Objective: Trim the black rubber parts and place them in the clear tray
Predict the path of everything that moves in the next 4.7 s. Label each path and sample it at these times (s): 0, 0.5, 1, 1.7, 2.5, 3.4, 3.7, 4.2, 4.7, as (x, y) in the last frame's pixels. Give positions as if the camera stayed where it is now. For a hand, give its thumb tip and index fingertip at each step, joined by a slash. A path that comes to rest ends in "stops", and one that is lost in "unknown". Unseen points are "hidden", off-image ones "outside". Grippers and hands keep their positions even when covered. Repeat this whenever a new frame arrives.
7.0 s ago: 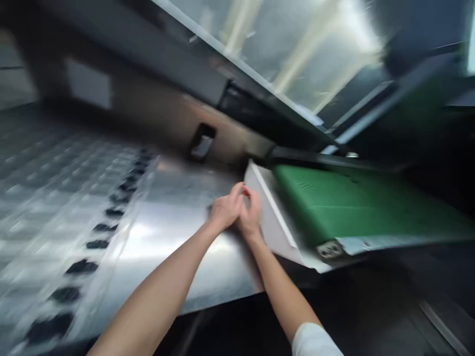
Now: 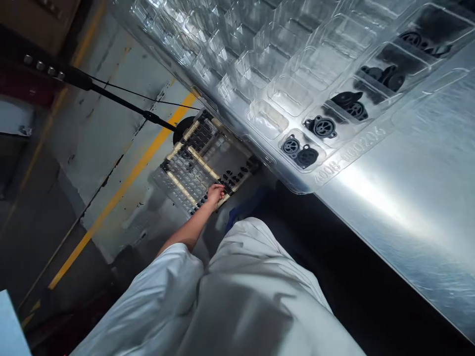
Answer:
left hand: (224, 182)/(223, 187) (230, 160)/(228, 163) (226, 163)/(226, 163) unknown

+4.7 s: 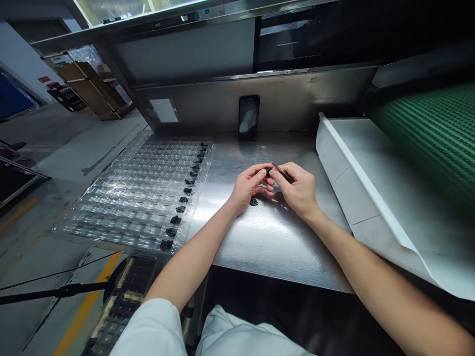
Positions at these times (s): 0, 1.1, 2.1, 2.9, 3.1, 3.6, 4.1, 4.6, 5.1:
slim trimming knife: (284, 174) (288, 177) (290, 177) (288, 178) (289, 176) (292, 175) (278, 189) (281, 182) (281, 182)
small black rubber part: (254, 202) (254, 202) (254, 202) (254, 202) (254, 202) (254, 202) (254, 202) (266, 177) (265, 179)
right hand: (272, 170)/(271, 177) (268, 174)/(264, 171) (268, 173)/(265, 171) (268, 174)/(265, 172) (269, 173)/(266, 172) (272, 170)/(268, 169) (251, 202)/(251, 190) (261, 181)/(266, 179) (263, 177)/(270, 179)

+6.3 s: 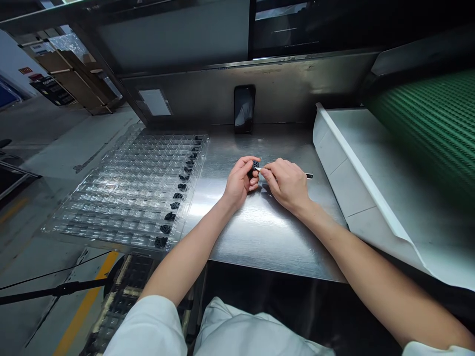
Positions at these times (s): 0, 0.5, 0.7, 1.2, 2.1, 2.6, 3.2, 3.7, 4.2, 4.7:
small black rubber part: (255, 166) (254, 167) (254, 167) (253, 167) (253, 167) (253, 167) (250, 166) (245, 177) hidden hidden
left hand: (256, 160)/(257, 160) (255, 160)/(256, 161) (255, 160)/(256, 162) (254, 160)/(255, 162) (254, 159)/(255, 162) (252, 160)/(255, 163) (250, 159)/(253, 162) (253, 161)/(251, 165) (256, 158)/(254, 167) (200, 173)/(202, 186)

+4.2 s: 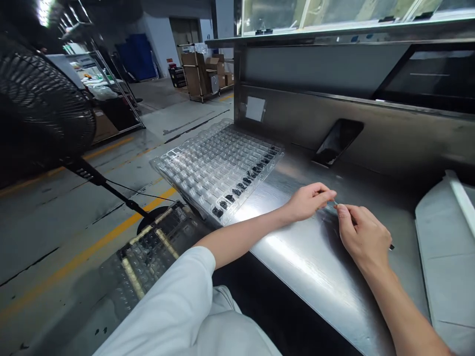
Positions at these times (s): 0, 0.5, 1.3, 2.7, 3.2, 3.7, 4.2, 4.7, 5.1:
slim trimming knife: (362, 224) (353, 226) (352, 227) (349, 221) (355, 229) (356, 229) (359, 227) (370, 221) (399, 217)
left hand: (339, 192)/(330, 199) (295, 179)/(284, 190) (276, 145)/(282, 142) (346, 208)/(353, 209) (360, 212)/(357, 215) (359, 212)/(363, 216) (350, 210)/(355, 213) (349, 210)/(358, 214) (349, 212)/(357, 216)
right hand: (339, 207)/(335, 211) (327, 209)/(324, 212) (328, 208)/(321, 214) (340, 213)/(339, 210) (338, 213)/(341, 210) (342, 214)/(340, 210) (346, 213)/(343, 211) (363, 210)/(357, 207) (396, 211)/(395, 194)

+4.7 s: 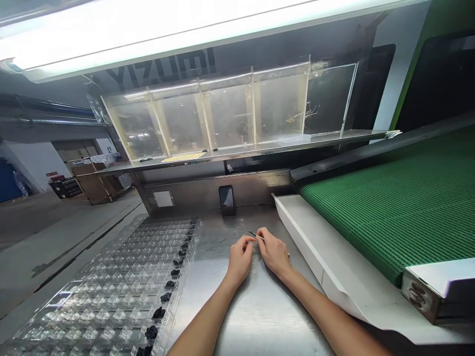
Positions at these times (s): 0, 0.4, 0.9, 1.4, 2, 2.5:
slim trimming knife: (266, 242) (267, 233) (266, 238) (263, 228) (268, 224) (210, 191)
right hand: (258, 238)/(256, 237) (263, 231)/(259, 220) (257, 233)/(256, 233) (261, 232)/(263, 222) (263, 229)/(266, 214) (192, 179)/(193, 189)

